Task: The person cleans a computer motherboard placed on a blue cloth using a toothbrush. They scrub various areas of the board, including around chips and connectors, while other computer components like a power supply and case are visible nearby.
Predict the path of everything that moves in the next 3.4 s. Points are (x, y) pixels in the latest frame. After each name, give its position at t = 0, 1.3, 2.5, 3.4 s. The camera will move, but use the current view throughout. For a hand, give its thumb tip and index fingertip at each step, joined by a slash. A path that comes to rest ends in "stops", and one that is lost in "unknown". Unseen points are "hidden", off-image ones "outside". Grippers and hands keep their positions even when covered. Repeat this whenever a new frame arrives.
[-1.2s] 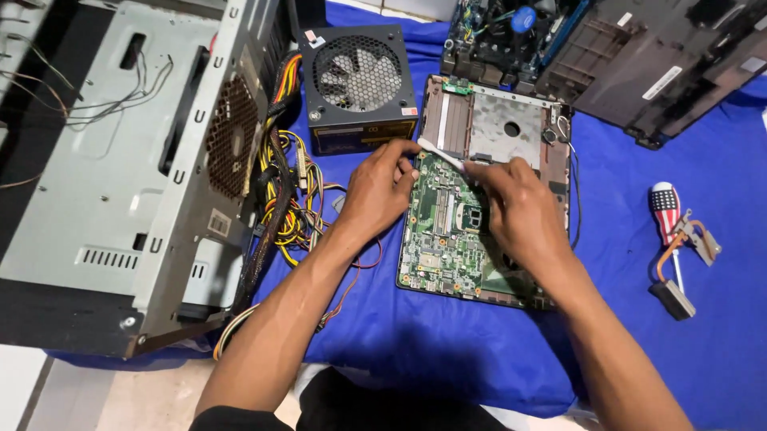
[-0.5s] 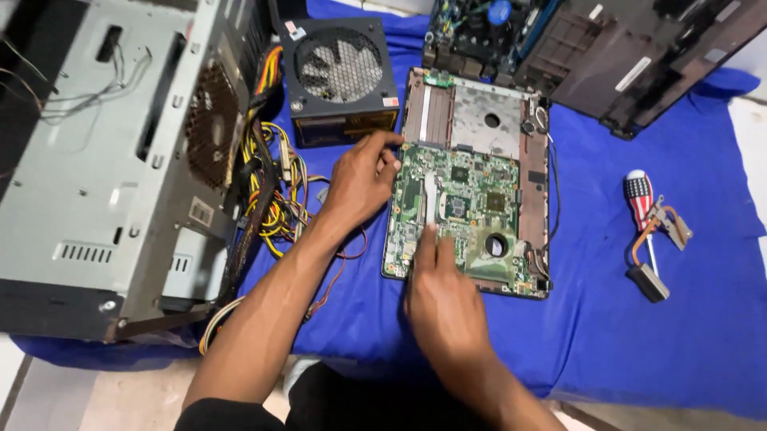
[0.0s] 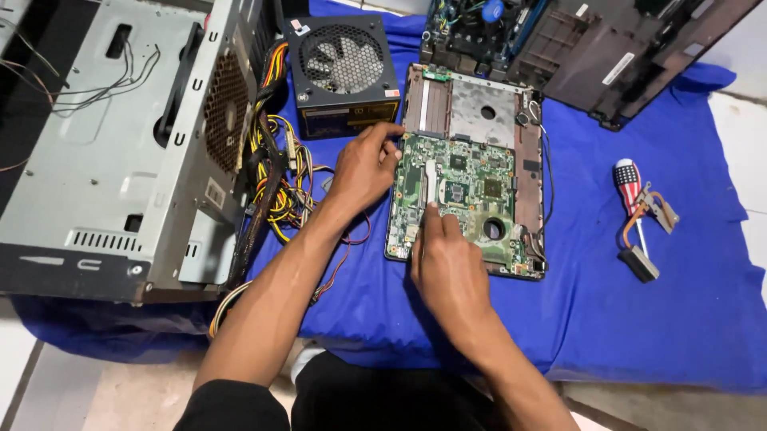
white and pink toothbrush: (431, 199) (465, 271) (456, 283) (546, 298)
right hand: (420, 236)/(430, 204) (502, 301)/(474, 273) (490, 307)/(464, 281) (565, 320)/(555, 300)

